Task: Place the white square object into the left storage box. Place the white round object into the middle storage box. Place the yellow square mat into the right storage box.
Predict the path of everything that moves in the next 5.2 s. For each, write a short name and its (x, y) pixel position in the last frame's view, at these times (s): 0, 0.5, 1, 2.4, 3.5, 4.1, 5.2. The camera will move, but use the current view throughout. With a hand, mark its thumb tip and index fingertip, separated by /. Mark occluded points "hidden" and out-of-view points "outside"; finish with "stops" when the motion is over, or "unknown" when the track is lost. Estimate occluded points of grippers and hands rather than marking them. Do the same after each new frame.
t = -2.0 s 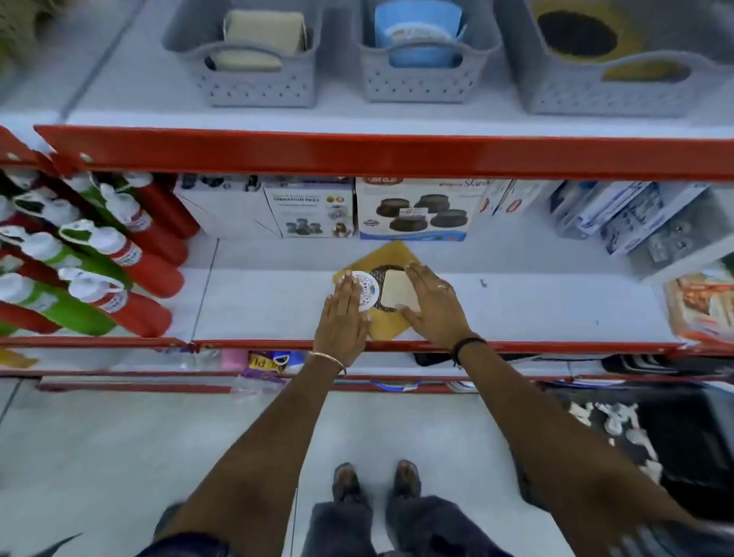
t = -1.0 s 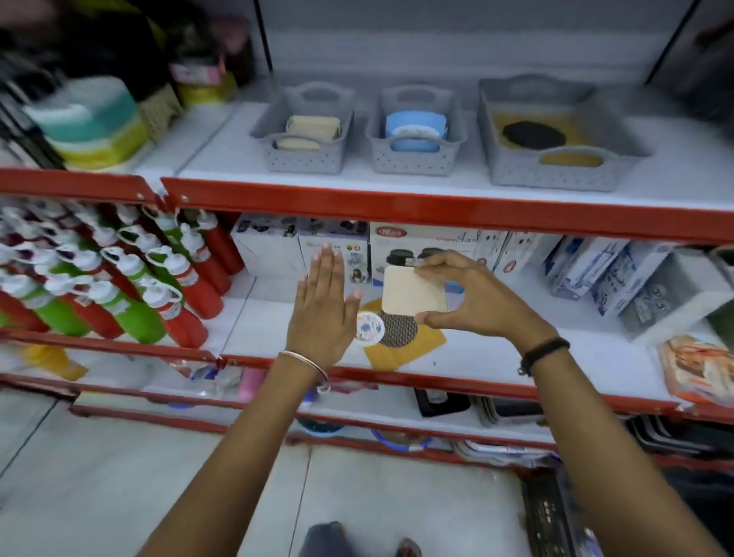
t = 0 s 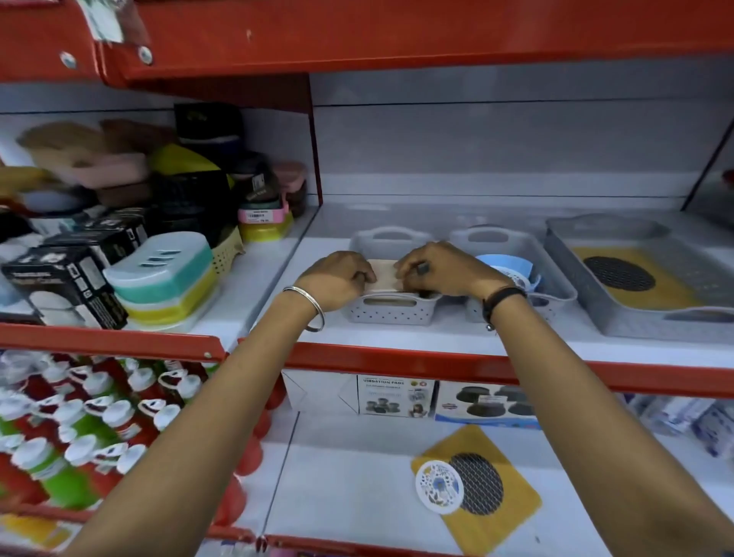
white round perforated strainer: (439, 487) (439, 487) (436, 486) (550, 289) (500, 277) stops
yellow square mat with black mesh: (476, 486) (476, 486) (476, 486) (476, 486) (476, 486) (475, 483) (615, 343)
left hand: (356, 275)/(371, 279) (411, 389)/(431, 371) (425, 507)/(413, 469) (494, 300)/(484, 259) (522, 392)/(536, 374) (471, 541)/(445, 531) (582, 424)/(559, 401)
right hand: (401, 284)/(399, 279) (473, 395)/(466, 385) (430, 506)/(443, 461) (558, 329)/(552, 284) (593, 371)/(578, 364) (522, 526)/(528, 492) (731, 419)/(731, 412)

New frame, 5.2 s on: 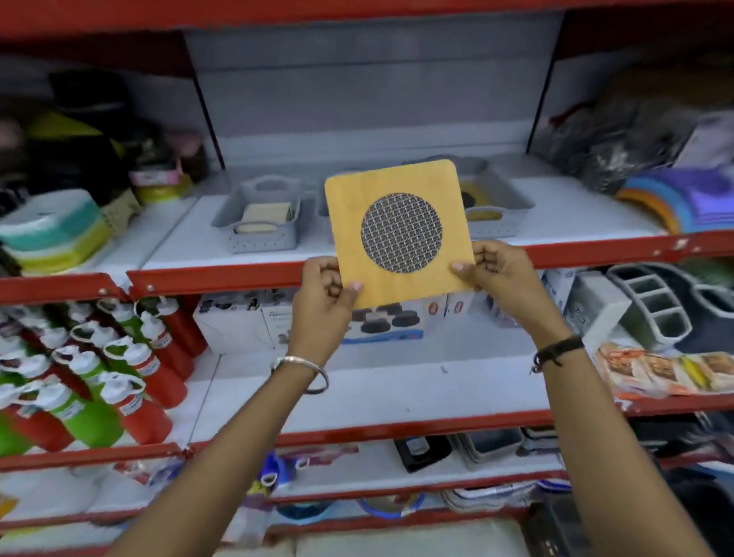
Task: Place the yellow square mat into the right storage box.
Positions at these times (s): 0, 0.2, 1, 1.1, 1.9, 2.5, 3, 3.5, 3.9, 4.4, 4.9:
yellow square mat with black mesh: (400, 233) (445, 180) (454, 199) stops
left hand: (360, 280)/(343, 266) (403, 210)/(393, 198) (446, 211)/(448, 204) (445, 210)/(450, 201) (354, 219)/(355, 201) (330, 196)/(332, 193) (254, 179)/(256, 171) (238, 202)/(238, 201) (253, 229)/(257, 202) (263, 222)/(261, 234) (252, 236)/(258, 246)
right hand: (454, 266)/(454, 261) (491, 202)/(492, 204) (468, 213)/(463, 205) (465, 211)/(460, 202) (370, 216)/(366, 199) (382, 188)/(379, 188) (314, 182)/(299, 176) (280, 200)/(278, 184) (274, 221)/(274, 199) (334, 217)/(343, 222) (339, 242)/(341, 243)

